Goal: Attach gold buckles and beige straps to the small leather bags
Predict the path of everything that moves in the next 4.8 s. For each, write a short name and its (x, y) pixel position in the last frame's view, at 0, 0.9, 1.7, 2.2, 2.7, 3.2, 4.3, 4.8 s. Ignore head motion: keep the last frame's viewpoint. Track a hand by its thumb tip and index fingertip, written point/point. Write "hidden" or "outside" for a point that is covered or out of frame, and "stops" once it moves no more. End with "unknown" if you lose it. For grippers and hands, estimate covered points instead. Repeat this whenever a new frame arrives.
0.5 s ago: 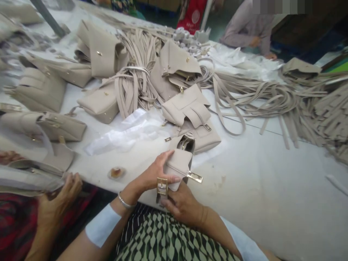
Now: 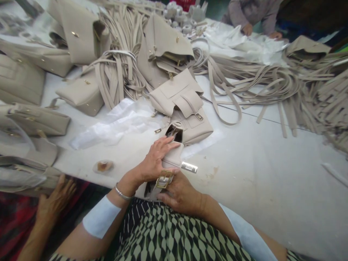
small beige leather handbag with gold clasp: (167, 163) (170, 159) (166, 161) (166, 163) (168, 158) (182, 156) (176, 160) (174, 159)
left hand: (179, 170)/(179, 145) (171, 158)/(169, 143) (157, 177)/(160, 167) (173, 169)/(174, 162) (179, 157)/(173, 154) (180, 141)/(175, 144) (177, 143)/(173, 145) (176, 143)/(172, 145)
right hand: (157, 198)/(155, 186) (189, 163)/(187, 171) (181, 171)/(179, 178) (181, 161)/(186, 171) (182, 143)/(188, 152) (184, 126)/(188, 136) (185, 149)/(182, 146) (182, 147)/(185, 149)

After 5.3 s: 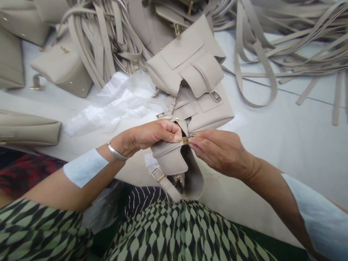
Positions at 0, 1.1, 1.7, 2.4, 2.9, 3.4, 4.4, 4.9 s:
small beige leather handbag with gold clasp: (176, 161) (176, 160) (175, 160) (175, 160) (174, 161) (175, 159) (165, 173) (160, 174)
left hand: (182, 142)/(177, 142) (182, 141)/(175, 142) (186, 144)/(178, 145) (184, 144)/(179, 145) (184, 146)/(176, 145) (184, 144)/(179, 146) (156, 143)/(151, 139) (134, 139)/(133, 140)
right hand: (194, 145)/(192, 142) (193, 141)/(196, 145) (194, 142)/(196, 144) (194, 148)/(192, 149) (194, 147)/(196, 151) (202, 139)/(197, 137) (157, 154)/(151, 141) (139, 132)/(131, 136)

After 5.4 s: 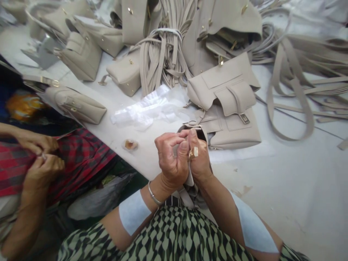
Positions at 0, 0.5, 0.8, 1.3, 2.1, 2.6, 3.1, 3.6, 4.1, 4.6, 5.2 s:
small beige leather handbag with gold clasp: (193, 170) (179, 167) (178, 168) (178, 169) (189, 168) (189, 168) (187, 171) (192, 167) (197, 167) stops
left hand: (183, 143)/(185, 141) (169, 154)/(170, 149) (163, 154)/(166, 151) (164, 156)/(167, 159) (194, 158)/(195, 156) (194, 157)/(197, 154) (187, 158)/(188, 161) (206, 167)/(204, 152) (210, 162)/(211, 160) stops
right hand: (194, 129)/(181, 136) (168, 123)/(168, 138) (164, 125)/(168, 141) (167, 128)/(173, 148) (195, 128)/(185, 142) (196, 129)/(188, 144) (191, 132)/(183, 145) (208, 138)/(196, 144) (220, 161)/(219, 157) (218, 165)/(221, 155) (215, 162)/(216, 155)

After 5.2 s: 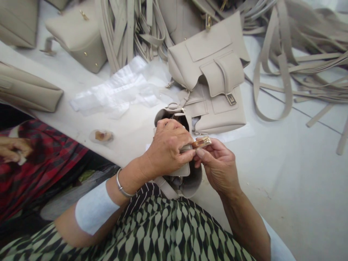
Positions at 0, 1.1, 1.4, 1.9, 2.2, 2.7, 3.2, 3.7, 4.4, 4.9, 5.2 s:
small beige leather handbag with gold clasp: (178, 155) (161, 159) (163, 159) (166, 158) (167, 158) (167, 159) (168, 157) (166, 156) (171, 155) (181, 155) (180, 154)
left hand: (195, 149)/(192, 147) (163, 147)/(163, 151) (162, 146)/(161, 150) (168, 142)/(167, 147) (170, 141)/(169, 146) (170, 140)/(169, 145) (174, 142)/(174, 147) (176, 145)/(175, 151) (181, 151)/(183, 149) (198, 160)/(203, 146) (198, 157)/(196, 152)
right hand: (197, 150)/(199, 141) (164, 151)/(171, 143) (165, 148)/(170, 142) (171, 147)/(176, 141) (172, 145)/(176, 139) (172, 144)/(176, 139) (177, 143)/(178, 130) (181, 145)/(180, 132) (193, 146)/(185, 143) (212, 151)/(205, 150) (209, 153)/(205, 153)

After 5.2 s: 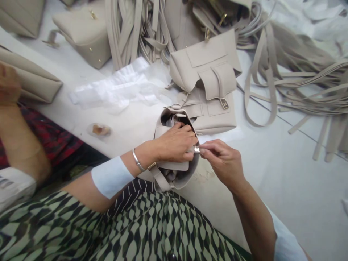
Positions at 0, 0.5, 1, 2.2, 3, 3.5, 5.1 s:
small beige leather handbag with gold clasp: (176, 149) (173, 149) (172, 149) (175, 151) (177, 159) (177, 159) hidden
left hand: (193, 152)/(191, 148) (187, 154)/(188, 154) (191, 154)/(197, 153) (192, 149)/(197, 141) (198, 148)/(201, 143) (194, 150)/(201, 142) unknown
right hand: (203, 149)/(199, 148) (204, 151)/(199, 152) (199, 146)/(199, 145) (217, 141)/(213, 139) (207, 143)/(205, 147) (207, 142)/(209, 147) unknown

